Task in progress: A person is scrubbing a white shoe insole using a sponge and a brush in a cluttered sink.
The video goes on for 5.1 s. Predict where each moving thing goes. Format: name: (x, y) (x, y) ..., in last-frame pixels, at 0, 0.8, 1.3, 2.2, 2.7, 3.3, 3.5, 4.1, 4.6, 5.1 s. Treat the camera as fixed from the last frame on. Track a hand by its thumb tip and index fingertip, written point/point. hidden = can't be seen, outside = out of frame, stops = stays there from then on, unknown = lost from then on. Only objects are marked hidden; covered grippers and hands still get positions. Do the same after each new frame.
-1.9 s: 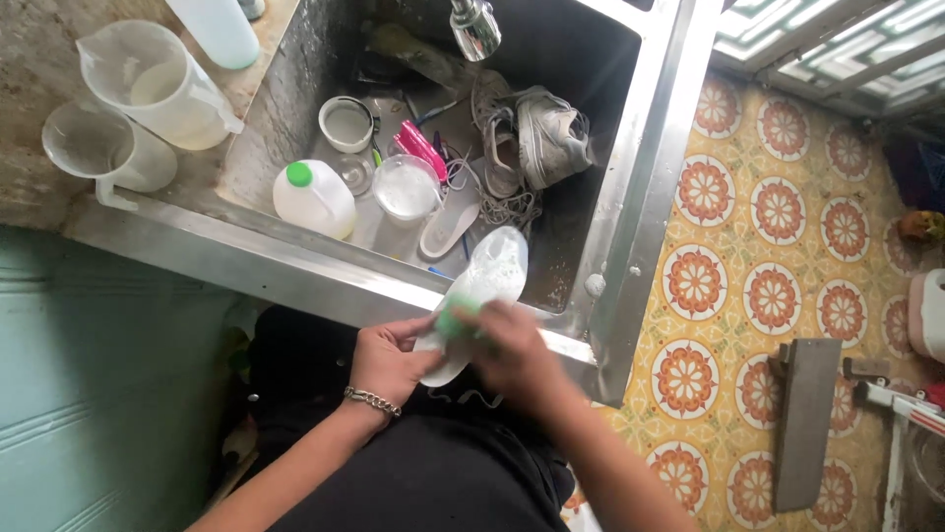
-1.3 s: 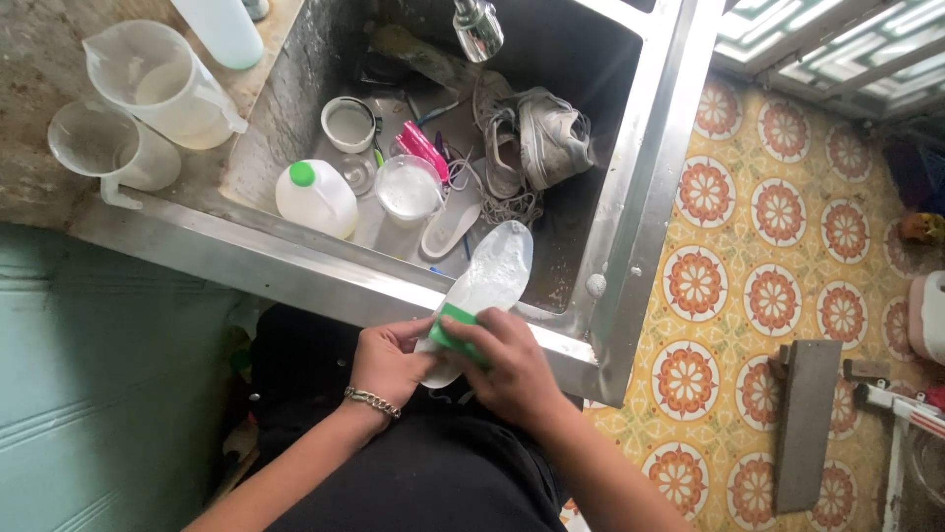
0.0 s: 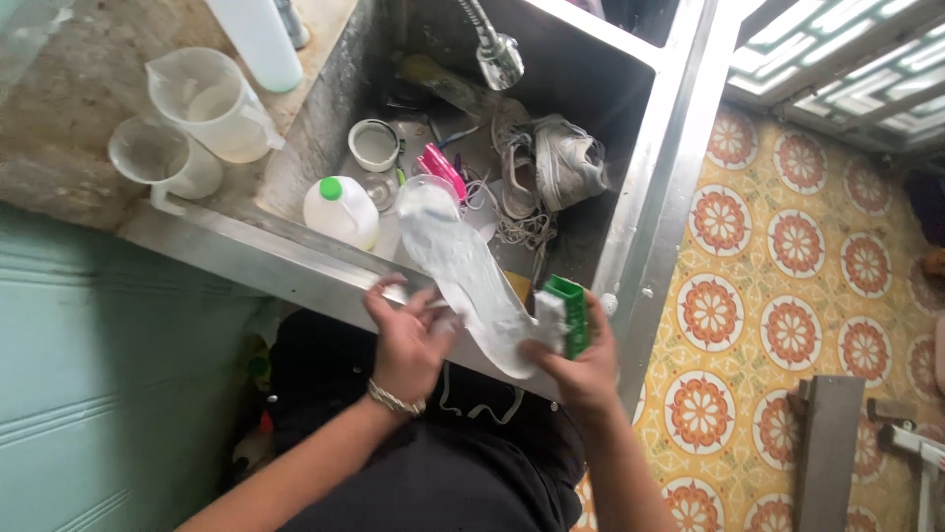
white shoe insole: (467, 276) (354, 292) (374, 280) (488, 279) (488, 278) (488, 279) (479, 284) (482, 287) (494, 280) (481, 281)
green scrub brush: (563, 316) (426, 204) (453, 200) (499, 310) (501, 321) (487, 337) (521, 302) (521, 296) (487, 321) (508, 306)
left hand: (461, 320)/(405, 281) (353, 362)/(308, 308) (385, 353)/(367, 292) (483, 336)/(472, 267) (479, 342)/(470, 273) (472, 346)/(459, 274) (469, 333)/(459, 271) (470, 346)/(464, 273) stops
right hand: (518, 355)/(562, 293) (425, 220)/(426, 205) (443, 216)/(447, 180) (484, 322)/(486, 299) (481, 334)/(484, 306) (469, 352)/(470, 330) (509, 311)/(509, 289) (508, 304)/(508, 278) (474, 336)/(474, 307) (493, 318)/(498, 299)

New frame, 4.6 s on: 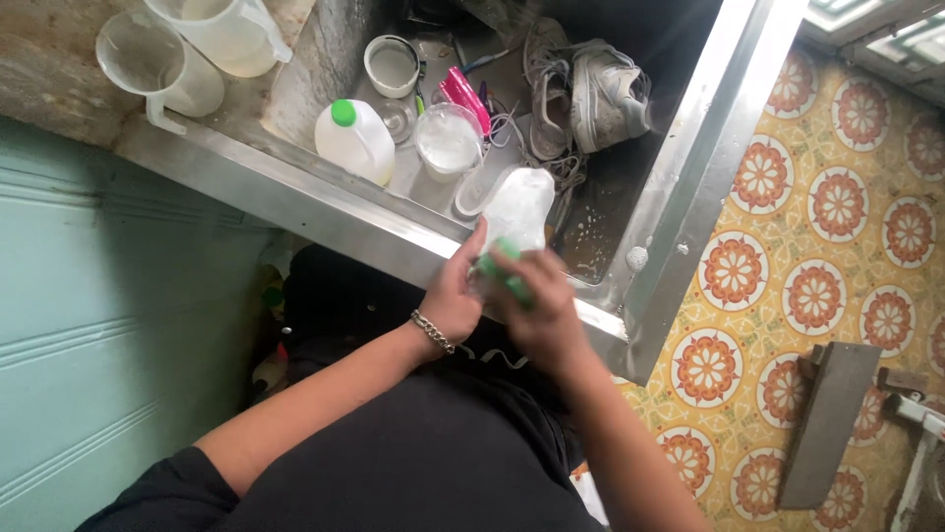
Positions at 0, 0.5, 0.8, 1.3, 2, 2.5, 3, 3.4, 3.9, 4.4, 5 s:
white shoe insole: (515, 226) (501, 227) (504, 229) (521, 218) (518, 233) (528, 225) (518, 222) (529, 220) (529, 232) (514, 264) (538, 240)
green scrub brush: (505, 270) (529, 256) (544, 253) (523, 262) (547, 238) (512, 262) (510, 257) (518, 253) (498, 262) (545, 245) (509, 260)
left hand: (480, 297)/(482, 219) (485, 291)/(481, 218) (487, 293)/(484, 221) (486, 298)/(489, 219) (494, 302)/(500, 227) (478, 313)/(498, 230) (489, 308)/(498, 222) (488, 312)/(498, 232) (481, 322)/(502, 254) (498, 315)/(504, 247) (485, 296)/(493, 266)
right hand: (491, 285)/(492, 255) (512, 267)/(519, 247) (522, 264)/(530, 246) (513, 271)/(513, 252) (538, 246)/(538, 217) (503, 279)/(498, 252) (500, 273)/(495, 244) (509, 267)/(504, 243) (496, 281)/(481, 260) (531, 256)/(525, 229) (493, 275)/(489, 247)

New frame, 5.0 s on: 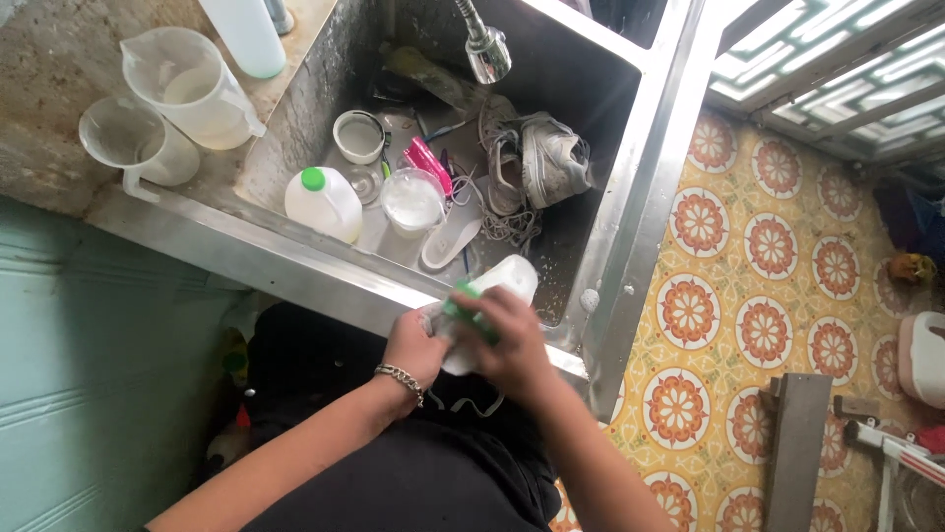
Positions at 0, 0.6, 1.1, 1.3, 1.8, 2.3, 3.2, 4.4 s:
white shoe insole: (498, 290) (471, 324) (469, 316) (494, 294) (477, 321) (499, 299) stops
green scrub brush: (470, 309) (486, 292) (488, 307) (458, 323) (510, 287) (468, 323) (464, 336) (474, 315)
right hand: (455, 323)/(451, 297) (472, 303)/(466, 280) (477, 310)/(472, 300) (453, 338)/(443, 313) (500, 295)/(494, 271) (475, 348)/(458, 316) (456, 351)/(450, 320) (464, 327)/(456, 297)

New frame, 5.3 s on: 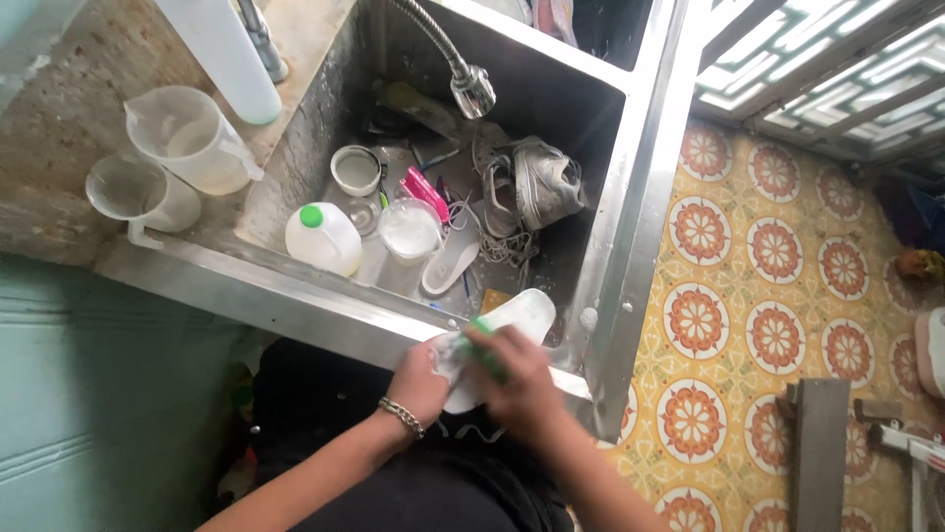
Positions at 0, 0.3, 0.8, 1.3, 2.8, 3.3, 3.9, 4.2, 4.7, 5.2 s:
white shoe insole: (506, 324) (505, 319) (488, 343) (450, 287) (489, 176) (519, 162) (498, 171) (508, 173) (482, 277) (406, 300)
green scrub brush: (484, 347) (481, 343) (534, 325) (552, 287) (540, 180) (557, 180) (549, 175) (561, 175) (536, 258) (547, 281)
left hand: (444, 378)/(461, 338) (442, 375)/(459, 335) (449, 373)/(459, 333) (425, 322)/(417, 283) (407, 130)/(404, 104) (485, 181)/(481, 162) (350, 68)/(344, 62) (297, 61)/(274, 49) (440, 231)/(432, 222) (398, 351)/(382, 298)
right hand: (467, 362)/(462, 332) (471, 354)/(463, 328) (530, 332)/(524, 307) (552, 290)/(561, 265) (494, 187)/(544, 161) (513, 183)/(568, 166) (504, 188)/(552, 158) (524, 192)/(563, 158) (522, 313)/(520, 238) (551, 285)/(555, 252)

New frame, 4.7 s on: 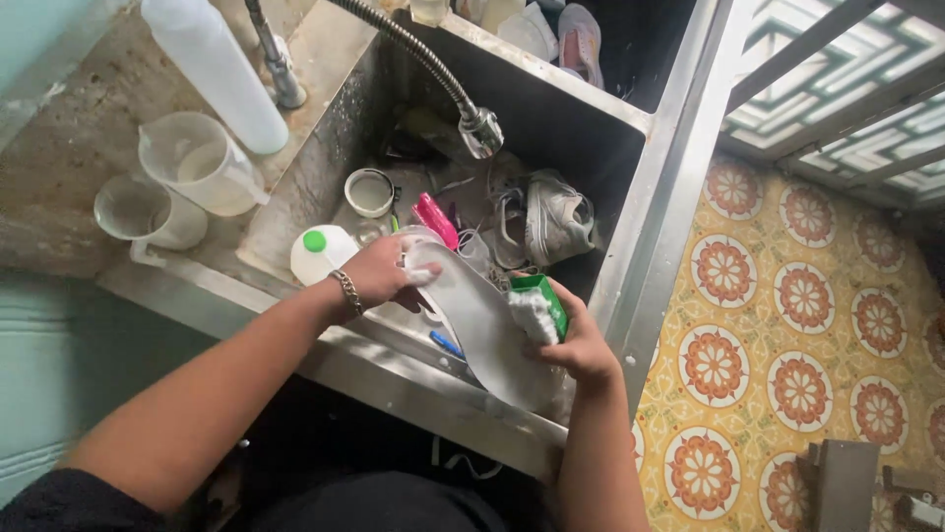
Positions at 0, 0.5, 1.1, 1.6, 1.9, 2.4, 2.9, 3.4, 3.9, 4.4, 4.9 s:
white shoe insole: (480, 321) (401, 338) (450, 350) (469, 347) (475, 344) (463, 355) (473, 351) (474, 348) (467, 366) (491, 354) (443, 417)
green scrub brush: (537, 307) (555, 326) (476, 360) (451, 392) (453, 388) (465, 376) (498, 352) (448, 396) (499, 351) (430, 438) (462, 419)
left hand: (441, 271)/(436, 259) (387, 391)/(378, 334) (442, 407)/(433, 346) (447, 415)/(448, 351) (446, 420)/(450, 354) (457, 422)/(454, 356) (458, 417)/(454, 356) (458, 427)/(459, 361) (462, 424)/(460, 355) (428, 460)/(438, 414) (406, 465)/(419, 410)
right hand: (518, 363)/(523, 284) (550, 337)/(558, 302) (454, 379)/(455, 346) (433, 420)/(432, 388) (436, 414)/(433, 384) (455, 401)/(449, 373) (484, 371)/(476, 349) (446, 414)/(425, 406) (495, 334)/(503, 346) (406, 406)/(430, 417) (449, 392)/(468, 407)

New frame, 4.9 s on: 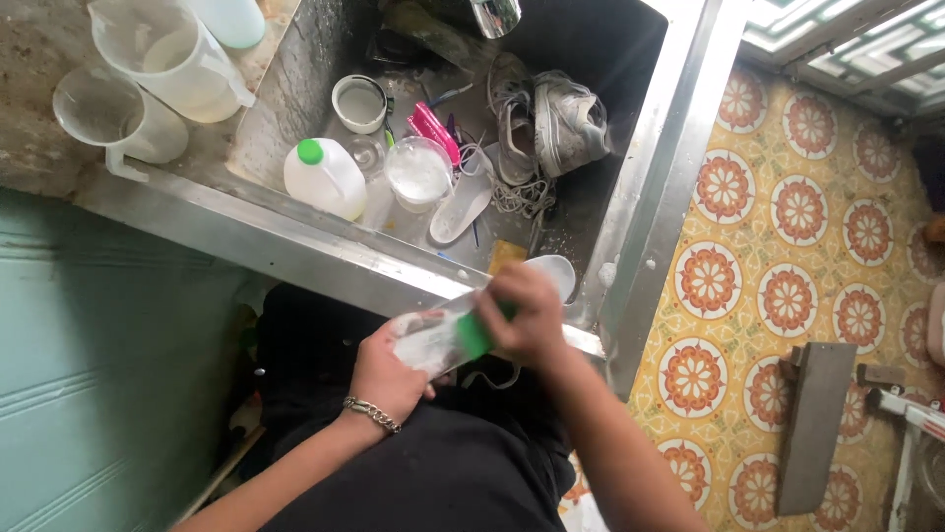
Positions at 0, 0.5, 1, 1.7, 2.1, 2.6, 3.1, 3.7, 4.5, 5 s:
white shoe insole: (465, 322) (482, 315) (387, 262) (340, 167) (382, 202) (621, 288) (607, 293) (610, 282) (593, 292) (394, 189)
green scrub brush: (478, 328) (533, 292) (522, 221) (505, 216) stops
pink scrub brush: (433, 132) (433, 132) (433, 132) (426, 122) (529, 136) (764, 286) (673, 230) (630, 234) (676, 317) (591, 243)
left hand: (432, 369)/(440, 317) (442, 361)/(446, 305) (359, 308)/(352, 252) (315, 197)/(315, 194) (336, 223)/(329, 210) (571, 334)/(573, 306) (569, 370)/(585, 320) (591, 362)/(627, 318) (621, 254)/(621, 202) (345, 209)/(315, 173)
right hand: (472, 295)/(492, 310) (537, 261)/(547, 283) (529, 193)/(544, 205) (432, 140)/(437, 127) (541, 131)/(544, 123) (729, 287)/(739, 275) (643, 243)/(674, 222) (609, 252)/(629, 224) (632, 314)/(660, 309) (556, 267)/(599, 208)

